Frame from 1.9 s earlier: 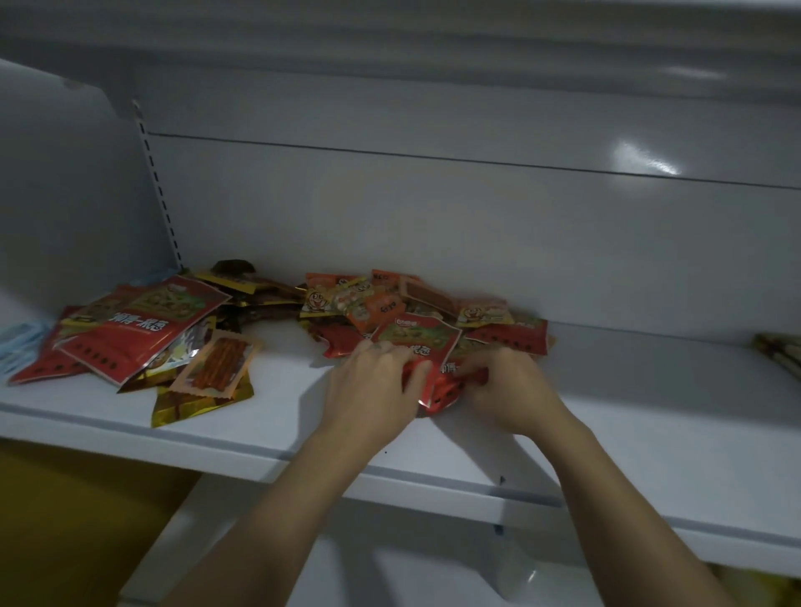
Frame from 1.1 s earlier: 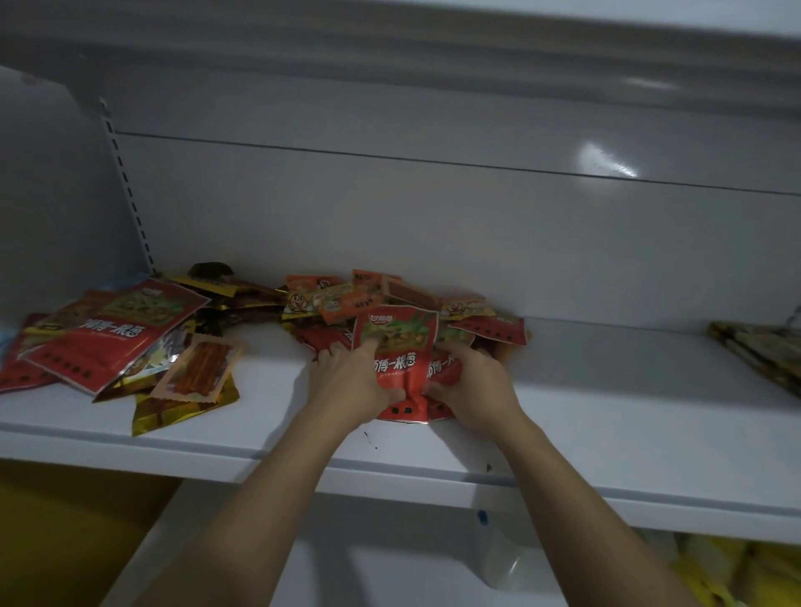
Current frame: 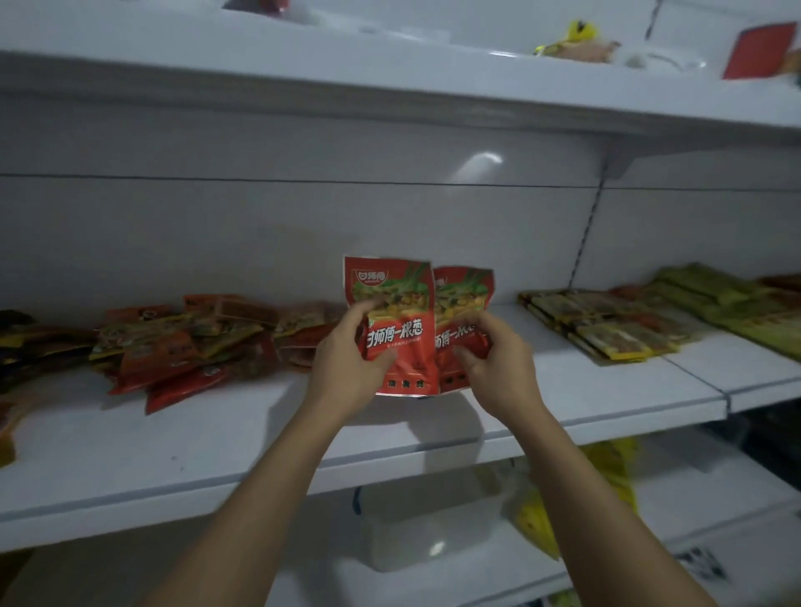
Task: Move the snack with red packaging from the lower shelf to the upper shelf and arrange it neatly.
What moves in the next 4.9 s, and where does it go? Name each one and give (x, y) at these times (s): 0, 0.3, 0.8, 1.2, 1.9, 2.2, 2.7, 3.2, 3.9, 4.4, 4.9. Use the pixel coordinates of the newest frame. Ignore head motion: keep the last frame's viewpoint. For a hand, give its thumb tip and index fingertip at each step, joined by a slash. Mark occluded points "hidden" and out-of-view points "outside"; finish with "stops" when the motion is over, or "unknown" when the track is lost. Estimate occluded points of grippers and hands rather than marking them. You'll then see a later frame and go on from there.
red snack packet: (392, 325) (498, 333) (623, 345) (631, 337) outside outside outside outside outside outside outside
red snack packet: (461, 325) (565, 339) (682, 365) (690, 354) outside outside outside outside outside outside outside
left hand: (399, 348)/(384, 297) (511, 373)/(506, 304) (657, 384)/(663, 344) (662, 369)/(660, 328) outside outside outside outside outside outside outside
right hand: (457, 347)/(450, 325) (587, 365)/(573, 330) (745, 396)/(721, 373) (723, 375)/(717, 355) outside outside outside outside outside outside outside

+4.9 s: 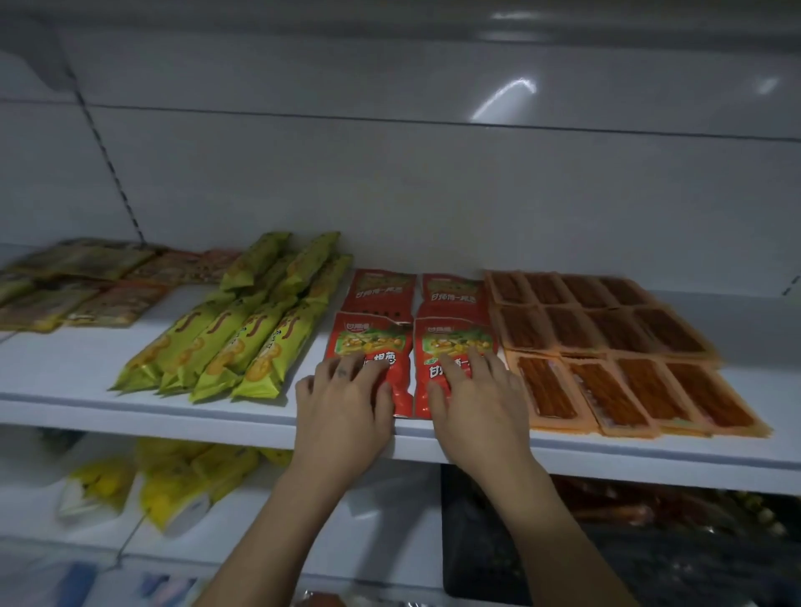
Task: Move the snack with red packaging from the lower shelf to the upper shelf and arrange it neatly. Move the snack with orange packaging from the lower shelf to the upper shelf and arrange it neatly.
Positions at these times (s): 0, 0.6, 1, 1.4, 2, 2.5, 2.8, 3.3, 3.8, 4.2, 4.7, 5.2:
red snack packet: (369, 363) (344, 367) stops
red snack packet: (454, 363) (469, 379) stops
left hand: (384, 386)/(383, 377) (346, 372)/(344, 345) (79, 364)/(77, 323) outside outside outside outside outside outside outside outside outside
right hand: (432, 374)/(445, 345) (361, 351)/(382, 305) (100, 357)/(131, 296) outside outside outside outside outside outside outside outside outside

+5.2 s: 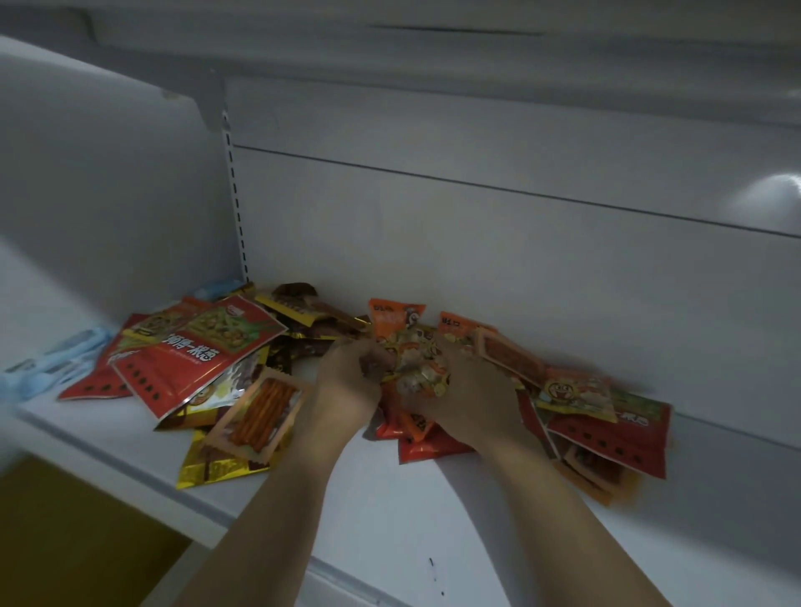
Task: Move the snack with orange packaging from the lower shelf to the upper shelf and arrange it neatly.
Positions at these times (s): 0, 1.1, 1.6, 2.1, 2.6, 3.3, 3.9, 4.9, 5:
small orange snack packet: (396, 332) (376, 381) (382, 360) (365, 371) (360, 357) (651, 422) outside outside outside
small orange snack packet: (422, 373) (419, 373) (436, 356) (443, 363) (435, 350) outside hidden hidden hidden
left hand: (374, 362)/(391, 361) (393, 385)/(389, 384) (391, 375)/(385, 355) (365, 357)/(354, 353) (374, 363)/(347, 343) (681, 452)/(632, 411) outside outside outside
right hand: (395, 388)/(434, 329) (429, 368)/(444, 377) (449, 345)/(456, 341) (454, 342)/(461, 341) (426, 373)/(443, 345) outside unknown

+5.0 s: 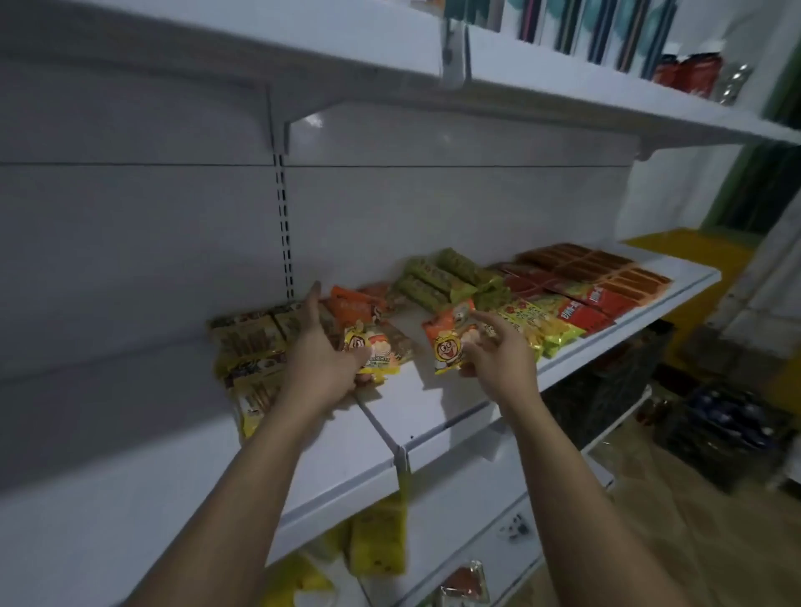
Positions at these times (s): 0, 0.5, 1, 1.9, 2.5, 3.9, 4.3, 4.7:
small orange snack packet: (364, 338) (362, 300) (368, 299) (419, 375) stops
small orange snack packet: (456, 337) (415, 317) (417, 320) (450, 318) (450, 318) hidden hidden hidden
left hand: (367, 347)/(316, 282) (373, 317)/(338, 268) (378, 307)/(356, 273) (435, 373)/(412, 354) (428, 376)/(388, 361) unknown
right hand: (466, 338)/(469, 314) (432, 313)/(417, 311) (416, 334)/(413, 325) (443, 371)/(422, 357) (437, 367)/(412, 340) unknown

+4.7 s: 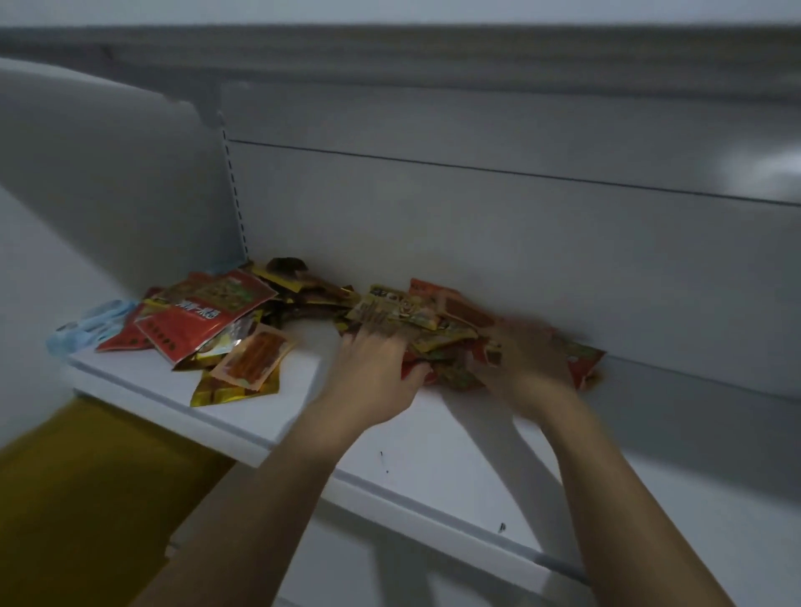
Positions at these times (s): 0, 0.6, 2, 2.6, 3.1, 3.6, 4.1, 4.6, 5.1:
small orange snack packet: (428, 292) (421, 292) (422, 283) (583, 328) outside hidden outside outside outside
small orange snack packet: (523, 340) (519, 340) (508, 307) (698, 368) hidden hidden outside outside outside
left hand: (428, 359)/(419, 331) (432, 324)/(425, 292) (418, 291)/(425, 272) (573, 335)/(586, 313) outside unknown
right hand: (467, 360)/(474, 333) (488, 337)/(525, 329) (497, 333)/(512, 293) (670, 398)/(721, 345) unknown

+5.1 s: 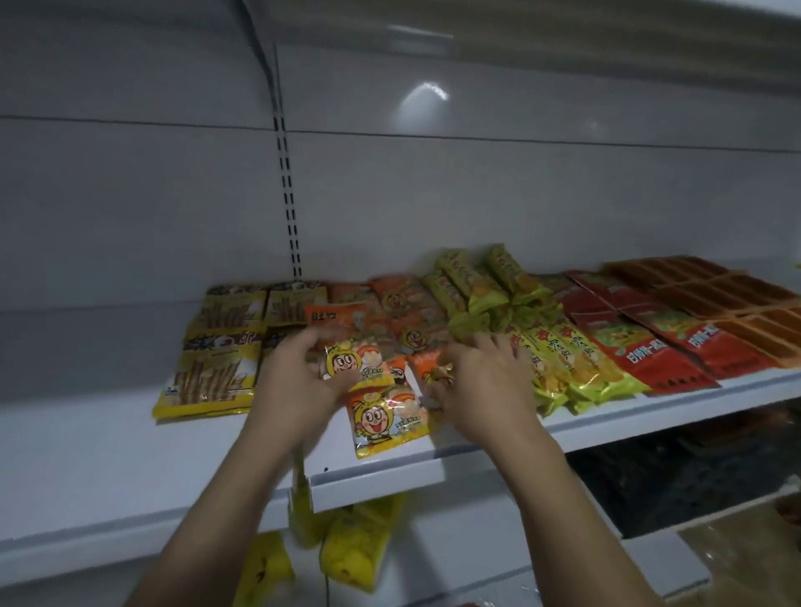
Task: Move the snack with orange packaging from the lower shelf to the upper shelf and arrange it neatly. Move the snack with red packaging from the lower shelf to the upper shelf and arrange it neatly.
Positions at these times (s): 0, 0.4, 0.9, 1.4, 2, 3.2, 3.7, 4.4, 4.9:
small orange snack packet: (350, 348) (365, 354) (345, 310) (353, 278) (346, 297) (356, 295) (356, 295) hidden hidden
small orange snack packet: (434, 373) (446, 369) (442, 387) (442, 387) (442, 387) (442, 387) hidden hidden hidden
left hand: (362, 373)/(349, 337) (374, 377)/(364, 343) (352, 334)/(341, 293) (316, 275)/(316, 244) (326, 296)/(348, 278) (203, 372)/(167, 323) outside unknown
right hand: (426, 375)/(437, 353) (420, 385)/(418, 375) (377, 326)/(384, 292) (372, 277)/(364, 260) (350, 299)/(353, 288) (228, 360)/(244, 282) outside unknown

